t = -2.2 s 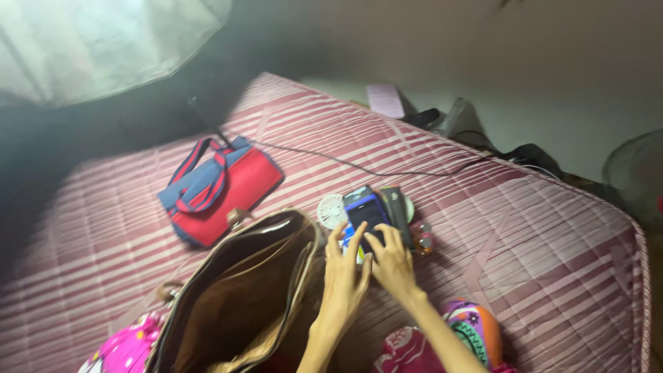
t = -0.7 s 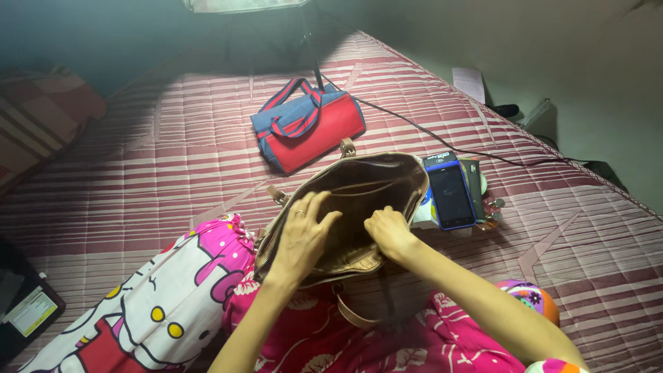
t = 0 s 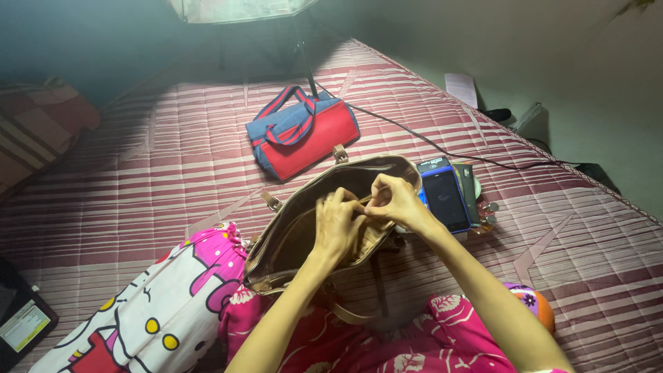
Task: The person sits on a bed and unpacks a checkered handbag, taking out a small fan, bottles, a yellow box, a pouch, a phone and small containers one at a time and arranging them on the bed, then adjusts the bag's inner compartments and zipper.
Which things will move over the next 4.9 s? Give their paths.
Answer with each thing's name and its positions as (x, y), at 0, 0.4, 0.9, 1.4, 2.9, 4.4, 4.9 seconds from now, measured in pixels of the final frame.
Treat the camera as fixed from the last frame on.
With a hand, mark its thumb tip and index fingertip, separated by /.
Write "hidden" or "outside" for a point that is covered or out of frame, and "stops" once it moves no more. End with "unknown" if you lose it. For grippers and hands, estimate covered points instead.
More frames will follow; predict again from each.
beige checkered handbag: (331, 223) (328, 223) (341, 223) (337, 224) (331, 229) (331, 236) (348, 243)
folded black eyeglasses: hidden hidden hidden hidden (388, 207) (469, 199) (469, 199)
left hand: (367, 217)/(363, 210) (358, 222)/(355, 218) (271, 260)/(280, 245) (318, 235)/(313, 232) (334, 213)/(338, 194) (294, 220)/(285, 215) (290, 239)/(295, 214)
right hand: (367, 212)/(375, 199) (372, 216)/(368, 213) (382, 212)/(379, 206) (348, 261)/(359, 259) (409, 213)/(417, 199) (354, 244)/(357, 224) (366, 278)/(377, 267)

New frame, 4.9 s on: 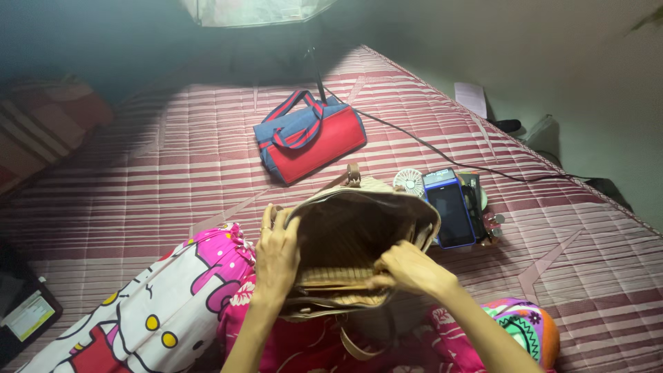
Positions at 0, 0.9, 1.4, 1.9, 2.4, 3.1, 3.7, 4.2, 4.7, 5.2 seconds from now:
beige checkered handbag: (350, 249) (344, 221) (347, 219) (343, 225) (329, 236) (343, 229) (347, 233) (346, 229) (345, 233) (348, 219)
left hand: (293, 242)/(298, 217) (269, 256)/(273, 244) (274, 269)/(270, 252) (304, 253)/(296, 236) (324, 220)/(326, 207) (317, 253)/(322, 241) (312, 295)/(317, 277) (314, 277)/(304, 257) (315, 289)/(308, 267) (246, 257)/(244, 240)
right hand: (367, 285)/(379, 274) (280, 271)/(281, 254) (280, 258)/(273, 255) (361, 214)/(358, 211) (387, 195)/(388, 185) (404, 223)/(400, 220) (320, 269)/(300, 263) (325, 254)/(319, 253) (397, 232)/(399, 233) (288, 255)/(277, 245)

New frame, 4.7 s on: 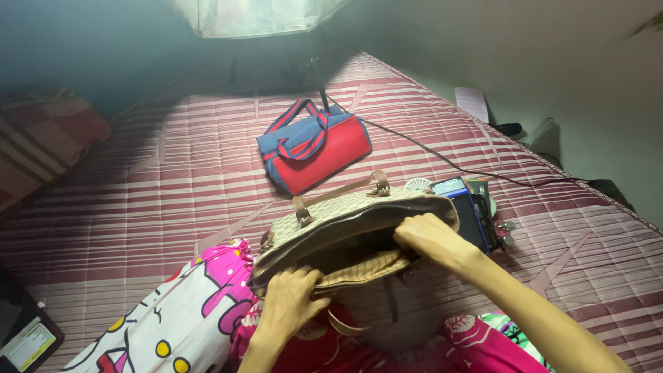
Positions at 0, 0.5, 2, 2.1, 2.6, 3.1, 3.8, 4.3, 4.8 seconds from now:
beige checkered handbag: (354, 243) (359, 231) (356, 227) (350, 229) (355, 228) (363, 233) (348, 236) (354, 242) (356, 244)
left hand: (326, 302)/(318, 280) (255, 273)/(252, 255) (236, 272)/(224, 260) (228, 272)/(216, 260) (296, 244)/(264, 218) (353, 242)/(362, 234) (350, 250)/(345, 235) (361, 248)/(355, 232) (348, 244)/(348, 232)
right hand: (406, 241)/(409, 242) (300, 270)/(289, 261) (300, 245)/(295, 235) (335, 231)/(333, 222) (420, 216)/(446, 180) (450, 223)/(460, 200) (424, 184)/(424, 178) (409, 181)/(415, 177) (393, 187)/(402, 175)

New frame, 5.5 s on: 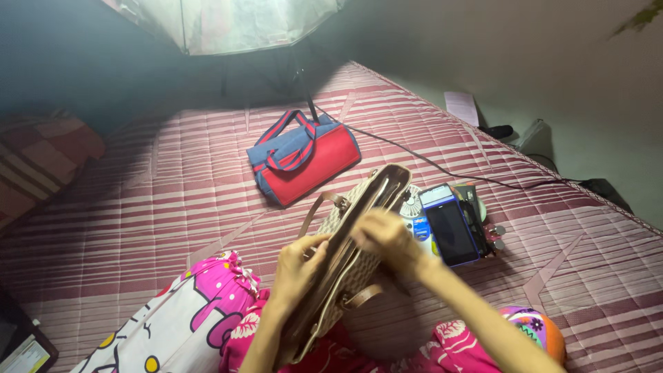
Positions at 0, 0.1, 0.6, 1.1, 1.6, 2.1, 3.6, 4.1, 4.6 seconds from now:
beige checkered handbag: (342, 254) (340, 257) (352, 249) (351, 244) (346, 256) (329, 257) (349, 257) (347, 256) (348, 263)
left hand: (326, 245)/(330, 232) (325, 245)/(328, 230) (312, 264)/(316, 243) (277, 239)/(289, 233) (356, 269)/(359, 254) (391, 241)/(400, 219) (301, 265)/(318, 237) (353, 287)/(359, 273) (316, 267)/(319, 255)
right hand: (354, 231)/(356, 230) (335, 270)/(335, 263) (301, 349)/(299, 337) (389, 278)/(366, 263) (371, 301)/(370, 279) (411, 220)/(407, 205) (375, 295)/(381, 296) (399, 249)/(401, 251) (395, 259)/(394, 256)

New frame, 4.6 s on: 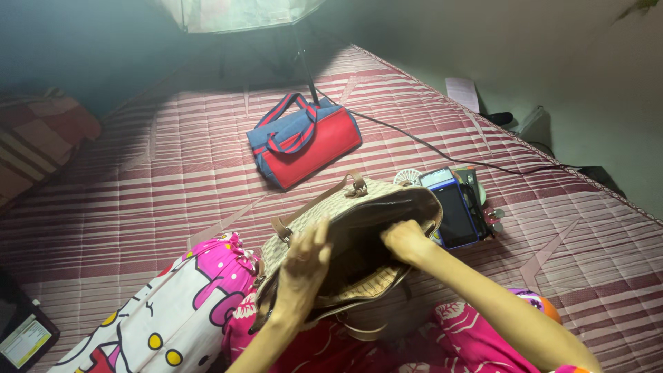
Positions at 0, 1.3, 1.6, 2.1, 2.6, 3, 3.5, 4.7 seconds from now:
beige checkered handbag: (347, 249) (339, 243) (336, 243) (343, 235) (341, 239) (328, 248) (323, 238) (340, 242)
blue phone stacked with a dark box: (453, 211) (453, 211) (453, 211) (453, 211) (453, 211) (453, 211) (436, 206) (327, 252)
left hand: (316, 249)/(320, 238) (364, 240)/(371, 231) (369, 241)/(369, 237) (302, 274)/(311, 271) (330, 249)/(338, 230) (369, 257)/(375, 226) (432, 215)/(409, 189) (343, 300)/(338, 291)
right hand: (394, 245)/(393, 241) (373, 236)/(381, 227) (381, 242)/(383, 223) (392, 222)/(382, 218) (360, 282)/(371, 270) (374, 287)/(374, 270) (438, 226)/(454, 204) (360, 264)/(339, 236)

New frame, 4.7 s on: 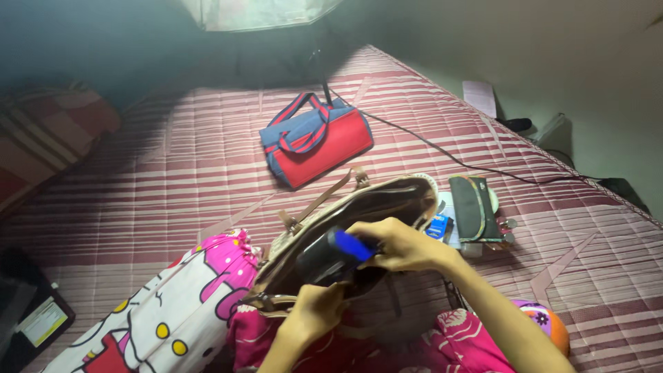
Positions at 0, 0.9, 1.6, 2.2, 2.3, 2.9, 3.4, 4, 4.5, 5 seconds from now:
folded black eyeglasses: (453, 293) (453, 293) (450, 283) (367, 242) (364, 243) (377, 255) hidden hidden hidden hidden
blue and yellow box: (438, 228) (438, 228) (438, 228) (438, 228) (438, 228) (438, 228) (438, 228) (438, 228) (438, 228) (427, 244)
left hand: (348, 302)/(343, 293) (403, 291)/(419, 266) (425, 291)/(437, 267) (335, 292)/(349, 284) (334, 286)/(351, 280) (335, 270)/(348, 246) (329, 264)/(331, 249) (338, 259)/(346, 247) (449, 241)/(458, 227) (438, 245)/(446, 228)
right hand: (366, 268)/(346, 239) (439, 240)/(428, 229) (441, 295)/(449, 278) (360, 249)/(348, 225) (361, 251)/(349, 231) (377, 266)/(359, 248) (357, 290)/(337, 274) (350, 289)/(352, 286) (445, 232)/(445, 215) (419, 246)/(426, 231)

